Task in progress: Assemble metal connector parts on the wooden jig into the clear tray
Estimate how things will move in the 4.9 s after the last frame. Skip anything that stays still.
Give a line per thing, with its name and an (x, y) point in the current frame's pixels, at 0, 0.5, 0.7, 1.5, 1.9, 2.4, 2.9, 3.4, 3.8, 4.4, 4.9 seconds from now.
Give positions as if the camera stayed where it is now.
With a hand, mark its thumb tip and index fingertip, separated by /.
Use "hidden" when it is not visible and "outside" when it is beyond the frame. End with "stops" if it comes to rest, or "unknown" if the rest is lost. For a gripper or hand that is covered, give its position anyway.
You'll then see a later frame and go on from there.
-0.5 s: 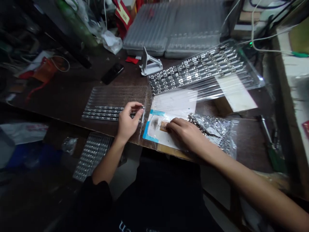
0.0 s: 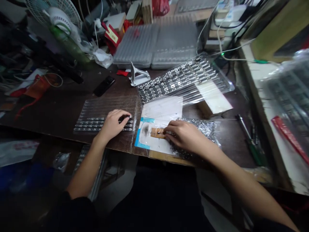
small silver metal connector: hidden hidden hidden hidden hidden hidden hidden hidden hidden (196, 86) (152, 131)
left hand: (129, 117)/(131, 117) (132, 116)/(131, 117) (132, 116)/(131, 117) (131, 116)/(132, 115) (130, 112)/(131, 111) (131, 113)/(128, 113) (131, 117)/(131, 117) (158, 101)/(158, 101) (205, 79)/(203, 78) (190, 89)/(194, 86) (153, 131)/(152, 129)
right hand: (167, 134)/(164, 133) (178, 133)/(175, 136) (178, 132)/(175, 135) (176, 132)/(173, 135) (182, 133)/(169, 132) (180, 132)/(168, 130) (181, 131)/(168, 129) (177, 131)/(172, 132) (174, 127)/(167, 127) (173, 129)/(166, 130) (159, 135)/(157, 134)

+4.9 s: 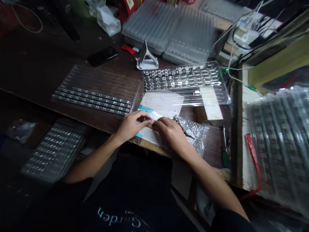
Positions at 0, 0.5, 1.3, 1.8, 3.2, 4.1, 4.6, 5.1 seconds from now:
small silver metal connector: (151, 121) (154, 124) (153, 125) (157, 123) (152, 120) (156, 124) (144, 111) (132, 99)
left hand: (152, 121)/(150, 118) (154, 125)/(154, 122) (153, 125)/(153, 124) (158, 133)/(156, 126) (151, 119)/(150, 119) (155, 124)/(154, 123) (144, 111)/(145, 103) (130, 99)/(129, 98)
right hand: (155, 126)/(153, 125) (163, 123)/(158, 123) (158, 124)/(153, 124) (163, 122)/(159, 121) (156, 126)/(153, 124) (171, 119)/(166, 119) stops

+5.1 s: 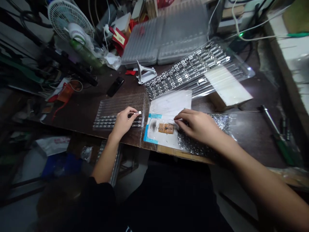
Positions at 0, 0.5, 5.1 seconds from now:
small silver metal connector: (140, 113) (134, 115) hidden
right hand: (178, 120)/(175, 121) (181, 125)/(179, 125) (185, 110)/(184, 111)

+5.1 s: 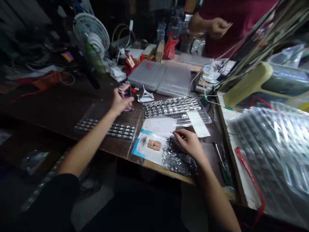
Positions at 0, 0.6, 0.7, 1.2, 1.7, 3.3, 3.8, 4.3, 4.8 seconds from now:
black smartphone: hidden (161, 120) (162, 120) (169, 122) (167, 124) (204, 116) (207, 118) (195, 119) (192, 120)
right hand: (174, 133)/(172, 134) (165, 126)/(164, 115) (167, 126)/(167, 114) (170, 128)/(170, 120) (167, 132)/(169, 120) (208, 124)/(204, 111) (212, 124)/(210, 112) (200, 125)/(197, 116) (195, 124)/(193, 117)

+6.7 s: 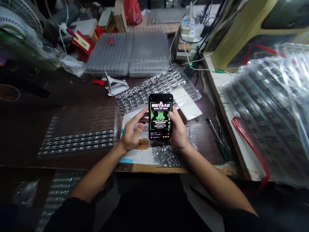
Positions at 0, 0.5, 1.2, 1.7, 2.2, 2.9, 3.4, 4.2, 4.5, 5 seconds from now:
black smartphone: (160, 117) (160, 117) (159, 117) (158, 117) (157, 118) (158, 117) (158, 118) (154, 121) stops
left hand: (143, 124)/(147, 108) (142, 123)/(147, 110) (139, 122)/(146, 110) (137, 122)/(144, 109) (137, 122)/(144, 109) (137, 123)/(145, 110) (137, 122)/(145, 109) (137, 121)/(140, 105) (137, 121)/(140, 104) (140, 121)/(145, 106)
right hand: (168, 110)/(162, 107) (168, 111)/(160, 108) (169, 112)/(160, 108) (166, 122)/(157, 103) (167, 124)/(159, 101) (159, 118)/(159, 103) (165, 116)/(157, 102) (157, 120)/(154, 108) stops

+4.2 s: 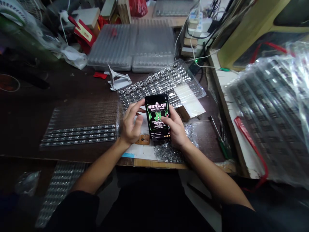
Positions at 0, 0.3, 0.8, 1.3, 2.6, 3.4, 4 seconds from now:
black smartphone: (158, 117) (157, 118) (157, 119) (165, 111) (164, 113) (174, 115) (174, 119)
left hand: (141, 116)/(144, 100) (141, 116)/(145, 99) (144, 116)/(149, 101) (155, 137)/(160, 132) (147, 127)/(153, 108) (137, 134)/(141, 103) (138, 135)/(147, 108)
right hand: (161, 116)/(157, 104) (163, 117)/(156, 104) (161, 116)/(157, 104) (172, 109)/(168, 100) (165, 112)/(165, 100) (191, 102)/(163, 100) (194, 105)/(162, 104)

